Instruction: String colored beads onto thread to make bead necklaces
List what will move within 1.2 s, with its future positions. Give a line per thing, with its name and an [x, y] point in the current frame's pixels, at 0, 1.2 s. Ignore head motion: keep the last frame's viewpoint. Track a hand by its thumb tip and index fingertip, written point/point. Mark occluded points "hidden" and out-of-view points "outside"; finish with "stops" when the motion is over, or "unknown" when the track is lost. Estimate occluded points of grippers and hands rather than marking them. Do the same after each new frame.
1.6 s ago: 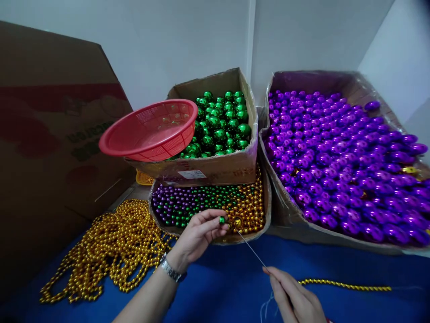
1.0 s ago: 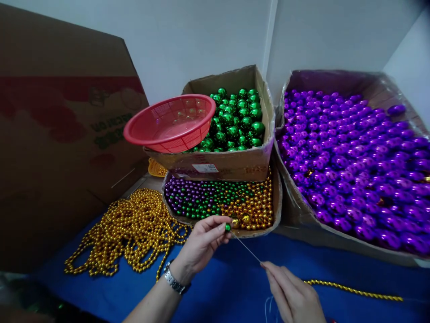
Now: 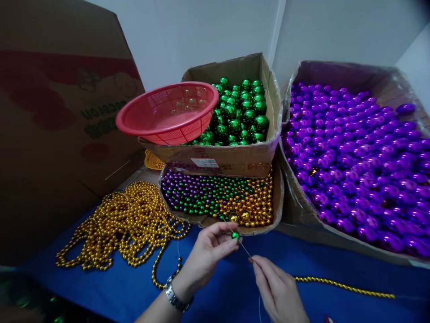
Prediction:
green bead: [235, 236] [273, 260]
needle with thread: [245, 249] [261, 240]
left hand: [237, 241]/[237, 227] [240, 223]/[241, 215]
right hand: [258, 269]/[249, 262] [282, 274]/[271, 269]

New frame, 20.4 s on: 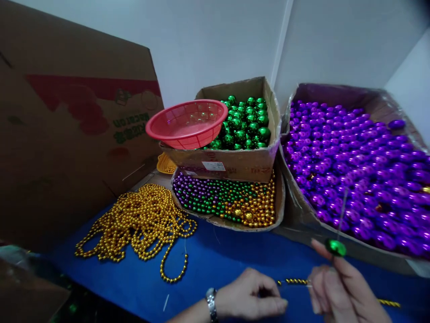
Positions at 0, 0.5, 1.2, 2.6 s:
green bead: [336, 248] outside [298, 304] [297, 303]
needle with thread: [342, 215] outside [290, 281] [291, 282]
left hand: [288, 306]/[284, 313] [267, 288]/[260, 289] [253, 284]/[251, 292] [264, 269]/[261, 272]
right hand: [325, 270]/[314, 243] outside/[398, 294] outside/[294, 322] [303, 320]/outside

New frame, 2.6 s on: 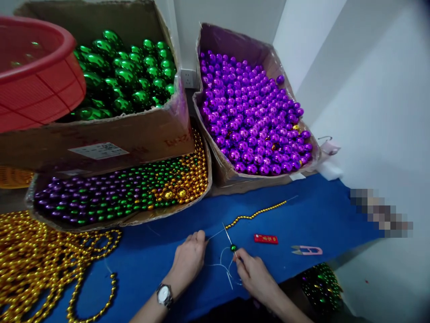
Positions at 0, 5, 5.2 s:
green bead: [233, 249] [228, 233] [232, 236]
needle with thread: [228, 236] [221, 216] [225, 219]
left hand: [205, 241]/[204, 243] [229, 152]/[228, 149] [212, 154]/[210, 158]
right hand: [238, 258]/[234, 264] [233, 245]/[222, 239] [238, 246]/[226, 241]

